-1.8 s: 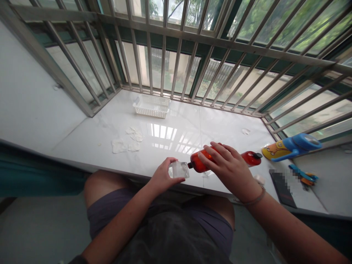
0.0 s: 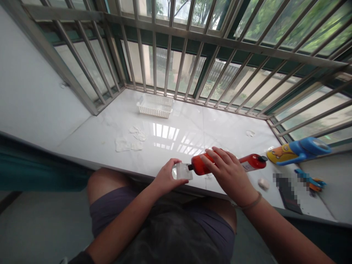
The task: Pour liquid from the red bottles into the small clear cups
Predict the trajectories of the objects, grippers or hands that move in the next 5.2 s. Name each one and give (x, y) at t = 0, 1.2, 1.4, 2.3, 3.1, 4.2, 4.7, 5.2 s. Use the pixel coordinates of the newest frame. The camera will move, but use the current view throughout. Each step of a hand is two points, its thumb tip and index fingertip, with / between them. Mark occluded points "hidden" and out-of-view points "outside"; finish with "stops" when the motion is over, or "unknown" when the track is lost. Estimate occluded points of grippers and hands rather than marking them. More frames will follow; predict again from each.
red bottle with white label: (206, 164) (195, 180) (192, 169) (192, 162) (193, 164) stops
small clear square bottle: (182, 172) (177, 163) (177, 159) stops
white pump top: hidden (209, 170) (209, 170) (205, 165) (210, 164) (201, 161) stops
left hand: (188, 182)/(181, 164) (175, 171)/(171, 155) (172, 168)/(169, 153) (195, 173)/(191, 149) (197, 173)/(194, 155) stops
right hand: (213, 165)/(201, 157) (187, 184)/(197, 170) (185, 176)/(194, 162) (205, 167)/(206, 164) (210, 168)/(206, 162) (202, 174)/(209, 160) (203, 178)/(210, 167) (201, 177)/(209, 165)

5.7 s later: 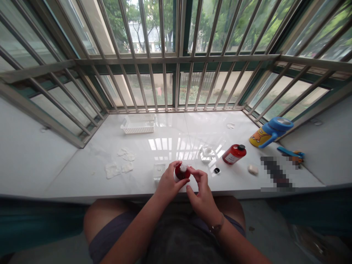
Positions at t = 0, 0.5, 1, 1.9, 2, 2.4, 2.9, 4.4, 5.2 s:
red bottle with white label: (182, 173) (182, 173) (182, 173) (180, 158) stops
small clear square bottle: (159, 172) (159, 172) (159, 172) (159, 172) (159, 172) (165, 176) (172, 177) (179, 179) (180, 179)
white pump top: (184, 167) (183, 168) (183, 168) (181, 150) stops
small black cap: (217, 170) (217, 170) (217, 170) (217, 170) (217, 170) (217, 172) (219, 177) (181, 176) (182, 175)
left hand: (186, 180)/(180, 163) (186, 180)/(180, 163) (185, 178)/(179, 163) (170, 175)/(159, 155) (168, 176)/(159, 158) (171, 181)/(166, 167) (180, 184)/(173, 169) (185, 183)/(183, 171) (183, 184)/(183, 171)
right hand: (189, 184)/(193, 172) (187, 184)/(191, 173) (185, 171)/(189, 166) (187, 156)/(189, 150) (193, 158)/(195, 153) (215, 173)/(217, 171) (214, 176)/(217, 174) (183, 185)/(178, 175) (183, 177)/(182, 174)

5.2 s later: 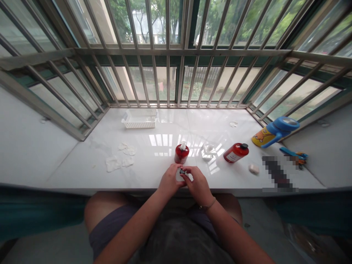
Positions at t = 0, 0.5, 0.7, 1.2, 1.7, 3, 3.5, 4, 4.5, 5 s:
small clear square bottle: (180, 175) (181, 176) (180, 176) (182, 176) (181, 176) (183, 176) (207, 173) (219, 170) stops
small black cap: (183, 172) (183, 171) (182, 172) (182, 172) (183, 172) (186, 172) (210, 169) (222, 167) stops
left hand: (183, 180)/(184, 168) (185, 180)/(184, 168) (184, 180)/(184, 167) (187, 180)/(183, 167) (183, 180)/(183, 167) (183, 177)/(186, 167) (184, 173)/(177, 158) (185, 158)/(179, 143) (185, 157)/(181, 144) (186, 159)/(182, 145)
right hand: (184, 174)/(183, 170) (184, 174)/(184, 169) (183, 174)/(185, 170) (184, 180)/(188, 172) (185, 175)/(185, 173) (186, 173)/(187, 178) (207, 169)/(213, 175) (220, 167)/(225, 174) stops

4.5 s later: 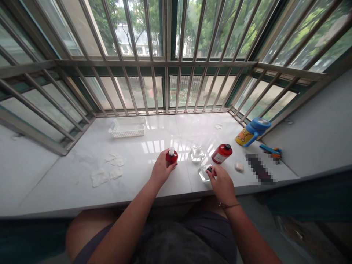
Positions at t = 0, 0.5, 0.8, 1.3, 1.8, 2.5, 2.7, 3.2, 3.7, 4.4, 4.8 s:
red bottle with white label: (172, 158) (173, 159) (186, 167) (197, 172) (197, 172) (197, 172) (197, 172) (195, 160) (191, 139) stops
red bottle with white label: (222, 153) (222, 153) (222, 153) (222, 153) (216, 150) (165, 146) stops
small clear square bottle: (206, 172) (206, 173) (208, 172) (213, 171) (213, 171) (213, 171) (213, 171) (213, 171) (213, 171) (205, 143) (205, 144)
small clear square bottle: (197, 154) (197, 154) (197, 154) (197, 154) (194, 153) (150, 153) (134, 153) stops
white pump top: (172, 152) (173, 153) (188, 161) (201, 166) (201, 166) (201, 166) (201, 166) (198, 153) (193, 131) stops
small black cap: (210, 169) (210, 169) (212, 169) (218, 168) (218, 168) (218, 168) (218, 168) (218, 168) (218, 168) (209, 138) (208, 138)
small black cap: (228, 147) (228, 147) (228, 147) (228, 147) (220, 143) (165, 138) stops
left hand: (175, 163)/(170, 150) (176, 165)/(171, 151) (190, 175)/(186, 157) (190, 160)/(185, 148) (195, 160)/(192, 146) unknown
right hand: (208, 171)/(213, 176) (208, 171)/(213, 177) (212, 170)/(214, 174) (223, 162)/(227, 159) (215, 148)/(218, 141) (180, 137)/(177, 131) (195, 151)/(190, 142) (196, 164)/(193, 151) (202, 152)/(206, 143) (203, 144)/(207, 137) (164, 147)/(167, 137)

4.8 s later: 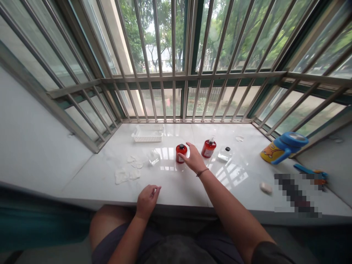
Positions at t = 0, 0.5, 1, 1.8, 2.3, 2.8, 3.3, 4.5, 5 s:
red bottle with white label: (181, 153) (176, 180) (178, 183) (178, 182) (178, 182) (179, 184) (178, 183) (189, 183) (206, 177)
small clear square bottle: (154, 157) (154, 157) (154, 157) (154, 157) (154, 157) (154, 157) (154, 157) (156, 156) (169, 171)
small black cap: (181, 147) (176, 177) (178, 179) (178, 178) (178, 178) (178, 179) (166, 173) hidden (142, 181)
left hand: (159, 188)/(158, 191) (160, 182)/(162, 177) (177, 182)/(179, 177) (178, 184)/(177, 176) (180, 182)/(178, 177) (179, 183)/(182, 174) (166, 174)/(164, 172) (158, 154)/(158, 151) (172, 170)/(171, 166)
right hand: (181, 153)/(184, 144) (171, 186)/(175, 170) (173, 188)/(178, 173) (173, 189)/(179, 174) (174, 189)/(179, 174) (174, 188)/(179, 175) (173, 189)/(179, 173) (183, 187)/(191, 174) (198, 179)/(209, 168)

